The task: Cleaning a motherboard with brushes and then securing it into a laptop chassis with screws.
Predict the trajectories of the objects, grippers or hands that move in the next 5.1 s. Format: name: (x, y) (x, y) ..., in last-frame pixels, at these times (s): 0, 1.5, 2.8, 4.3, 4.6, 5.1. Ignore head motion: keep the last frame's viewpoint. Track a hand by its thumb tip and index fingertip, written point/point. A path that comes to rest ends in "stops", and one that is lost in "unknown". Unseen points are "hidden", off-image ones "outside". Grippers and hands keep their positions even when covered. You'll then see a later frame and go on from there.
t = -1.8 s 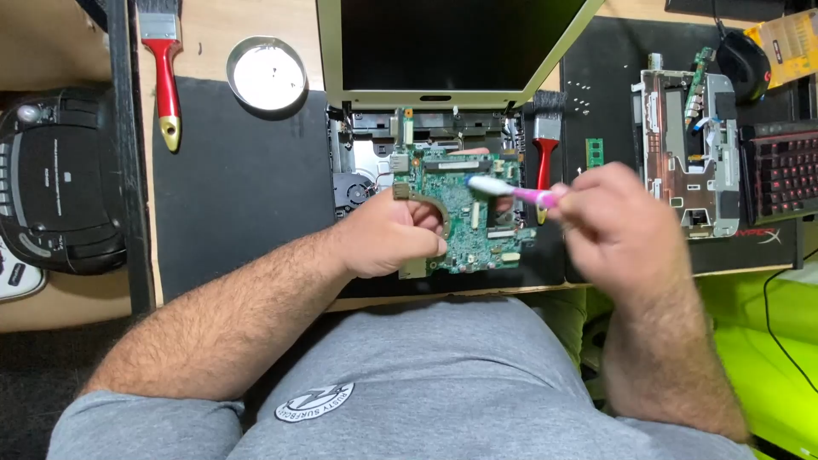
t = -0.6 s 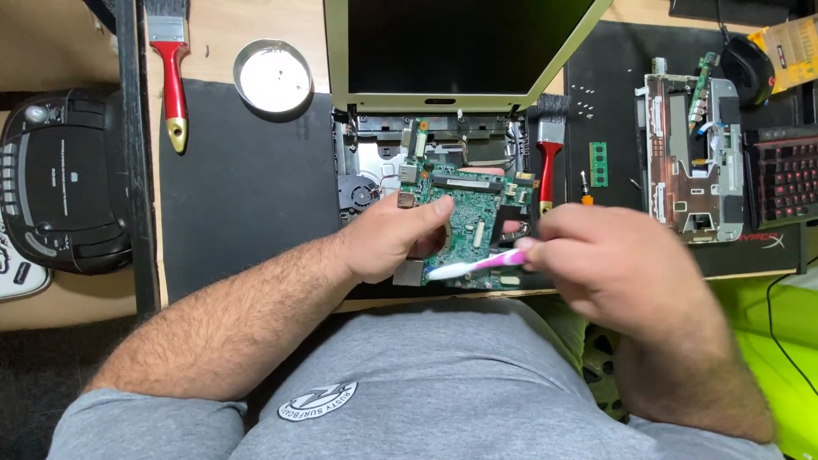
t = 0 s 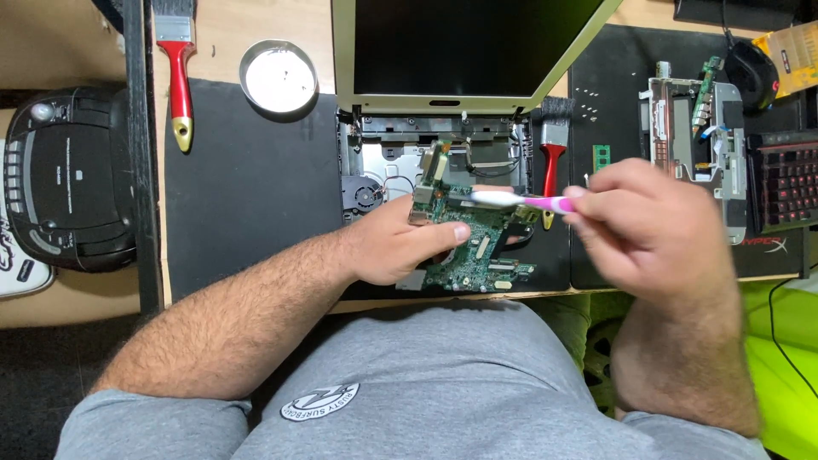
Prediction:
green laptop motherboard: (470, 230) (473, 226) (444, 246) (440, 255) stops
pink and white toothbrush: (543, 203) (522, 208) (556, 203) (528, 212) (527, 216) (579, 203)
left hand: (465, 227)/(448, 249) (468, 238)/(450, 249) (458, 216)/(506, 167) (456, 222)/(513, 200) (457, 223)/(515, 199) (459, 236)/(508, 186)
right hand: (567, 216)/(566, 206) (536, 224)/(545, 215) (562, 210)/(575, 195) (537, 219)/(551, 220) (536, 228)/(544, 232) (591, 212)/(587, 214)

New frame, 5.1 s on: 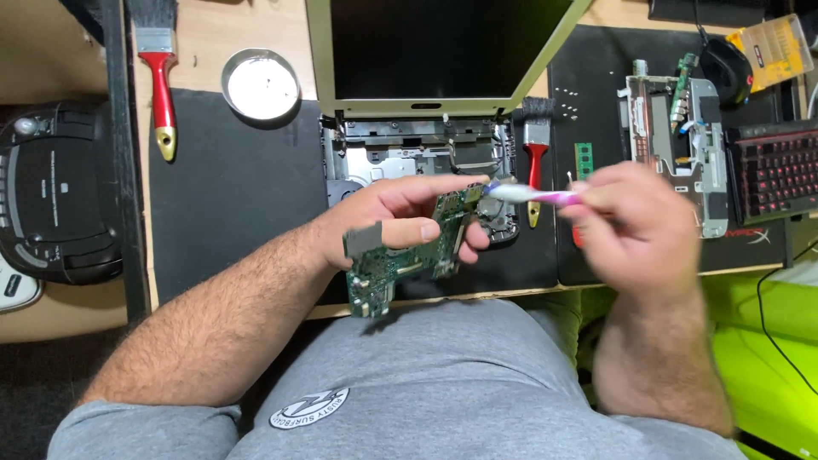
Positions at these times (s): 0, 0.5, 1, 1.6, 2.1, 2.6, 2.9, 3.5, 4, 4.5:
green laptop motherboard: (419, 253) (428, 224) (431, 224) (420, 208) (419, 199) (426, 230) (424, 230) (402, 188) (401, 185) (373, 154)
pink and white toothbrush: (557, 197) (551, 185) (534, 210) (563, 186) (444, 229) (451, 216) (455, 215) (497, 224) (429, 258) (425, 238)
left hand: (438, 232)/(485, 182) (436, 234)/(462, 182) (441, 241)/(467, 189) (425, 187)/(465, 133) (290, 150)/(456, 129) (346, 175)/(492, 182) (336, 172)/(493, 198) (325, 150)/(436, 117) (366, 213)/(410, 110) (290, 163)/(382, 80)
right hand: (569, 205)/(565, 206) (563, 197)/(567, 203) (541, 221)/(545, 218) (569, 196)/(574, 191) (464, 241)/(459, 219) (469, 225)/(470, 212) (476, 218)/(477, 221) (462, 265)/(483, 212) (419, 268)/(420, 222) (441, 253)/(439, 245)

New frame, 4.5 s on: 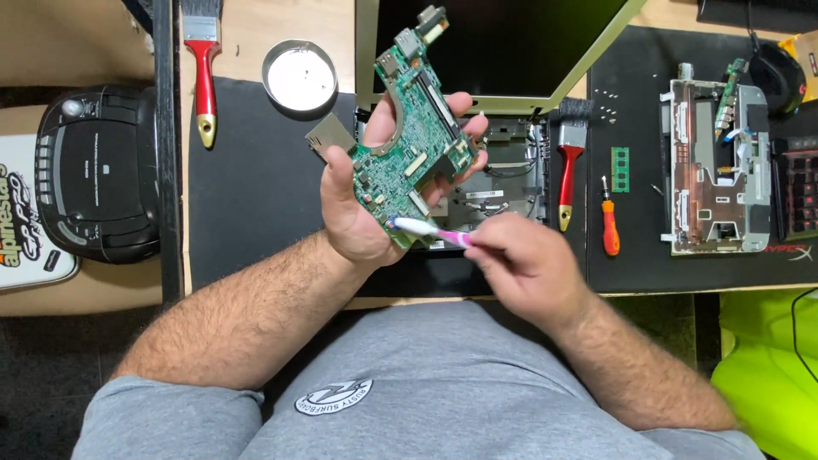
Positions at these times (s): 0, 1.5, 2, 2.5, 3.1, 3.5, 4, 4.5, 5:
green laptop motherboard: (412, 151) (404, 154) (415, 168) (378, 140) (438, 181) (488, 169) (428, 166) (404, 150) (389, 135)
pink and white toothbrush: (455, 238) (456, 250) (441, 253) (461, 268) (524, 267) (515, 287) (557, 153) (493, 133) (452, 165)
left hand: (334, 156)/(423, 76) (298, 184)/(409, 78) (319, 189)/(429, 95) (266, 166)/(372, 53) (364, 226)/(458, 116) (481, 275)/(462, 110) (373, 177)/(510, 132) (344, 192)/(484, 68) (308, 172)/(443, 75)
right hand: (470, 253)/(468, 245) (470, 268)/(473, 272) (461, 268)/(455, 256) (474, 279)/(472, 275) (480, 315)/(501, 254) (496, 263)/(514, 254) (508, 191)/(466, 167) (472, 147)/(470, 123) (477, 180)/(465, 169)

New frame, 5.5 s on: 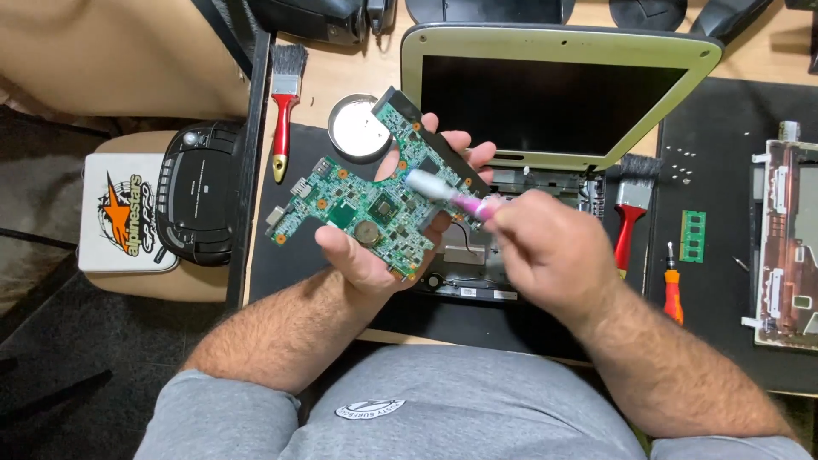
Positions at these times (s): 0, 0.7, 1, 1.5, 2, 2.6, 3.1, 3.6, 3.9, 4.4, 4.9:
green laptop motherboard: (390, 199) (389, 212) (386, 216) (351, 200) (360, 208) (361, 206) (329, 200) (337, 203) (337, 206) (341, 208) (356, 215)
pink and white toothbrush: (473, 204) (436, 255) (432, 255) (432, 263) (440, 248) (433, 259) (434, 267) (440, 253) (430, 271) (434, 270) (447, 245)
left hand: (319, 241)/(431, 124) (341, 254)/(413, 132) (331, 266)/(407, 132) (278, 268)/(354, 112) (292, 265)/(369, 121) (293, 265)/(373, 118) (250, 276)/(326, 106) (260, 270)/(335, 110) (259, 279)/(339, 110) (268, 283)/(342, 113) (284, 284)/(365, 124)
right hand: (501, 232)/(490, 228) (465, 276)/(460, 271) (478, 291)/(455, 278) (462, 285)/(460, 283) (467, 268)/(466, 268) (458, 274)/(458, 281) (459, 285)/(465, 294) (478, 282)/(463, 282) (460, 294)/(455, 296) (466, 291)/(458, 291) (479, 267)/(468, 269)

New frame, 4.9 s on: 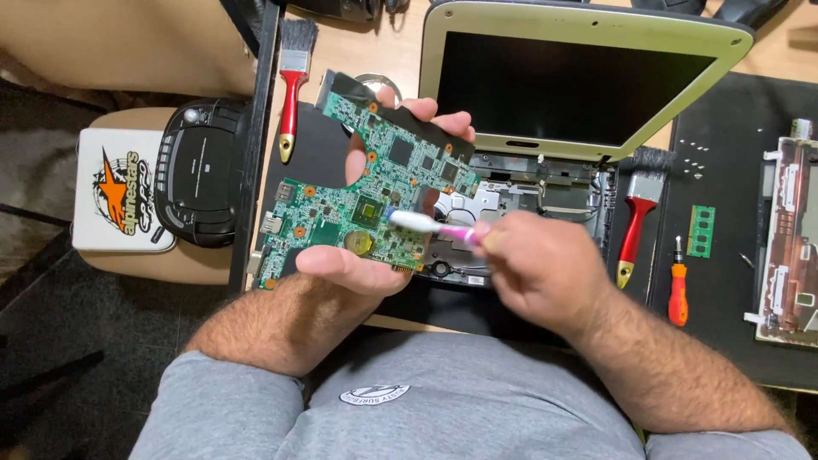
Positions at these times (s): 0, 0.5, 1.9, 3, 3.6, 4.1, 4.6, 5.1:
green laptop motherboard: (377, 197) (398, 241) (393, 245) (447, 206) (460, 219) (477, 229) (482, 250) (489, 261)
pink and white toothbrush: (460, 233) (462, 250) (436, 267) (527, 222) (602, 203) (529, 198) (516, 222) (542, 214)
left hand: (302, 266)/(389, 102) (450, 327)/(360, 148) (417, 315)/(368, 167) (379, 200)/(519, 152) (380, 203)/(545, 180) (481, 272)/(525, 148) (479, 272)/(544, 182) (469, 286)/(546, 211)
right hand: (492, 256)/(480, 258) (480, 282)/(472, 252) (448, 300)/(454, 309) (546, 206)/(541, 209) (613, 203)/(622, 177) (552, 206)/(561, 185) (534, 225)/(554, 226) (564, 212)/(576, 228)

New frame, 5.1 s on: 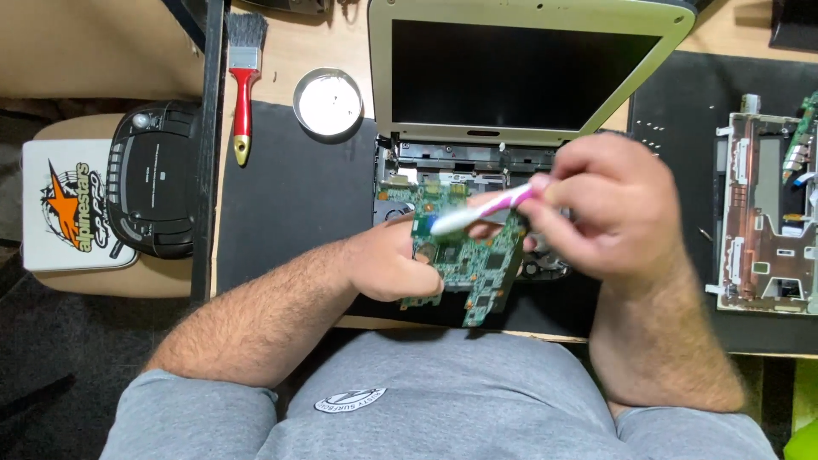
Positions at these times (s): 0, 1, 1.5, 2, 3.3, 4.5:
green laptop motherboard: (455, 252) (461, 265) (462, 265) (461, 263) (461, 243) (445, 225)
pink and white toothbrush: (505, 201) (517, 192) (487, 217) (477, 199) (484, 199) (547, 181)
left hand: (437, 279)/(508, 198) (456, 293)/(524, 275) (435, 295)/(420, 286) (443, 285)/(447, 278) (446, 272)/(442, 270) (445, 258)/(496, 175)
right hand: (526, 198)/(539, 213) (517, 185)/(545, 196) (484, 217)/(517, 219) (497, 195)/(509, 208) (502, 199)/(504, 211) (554, 174)/(579, 175)

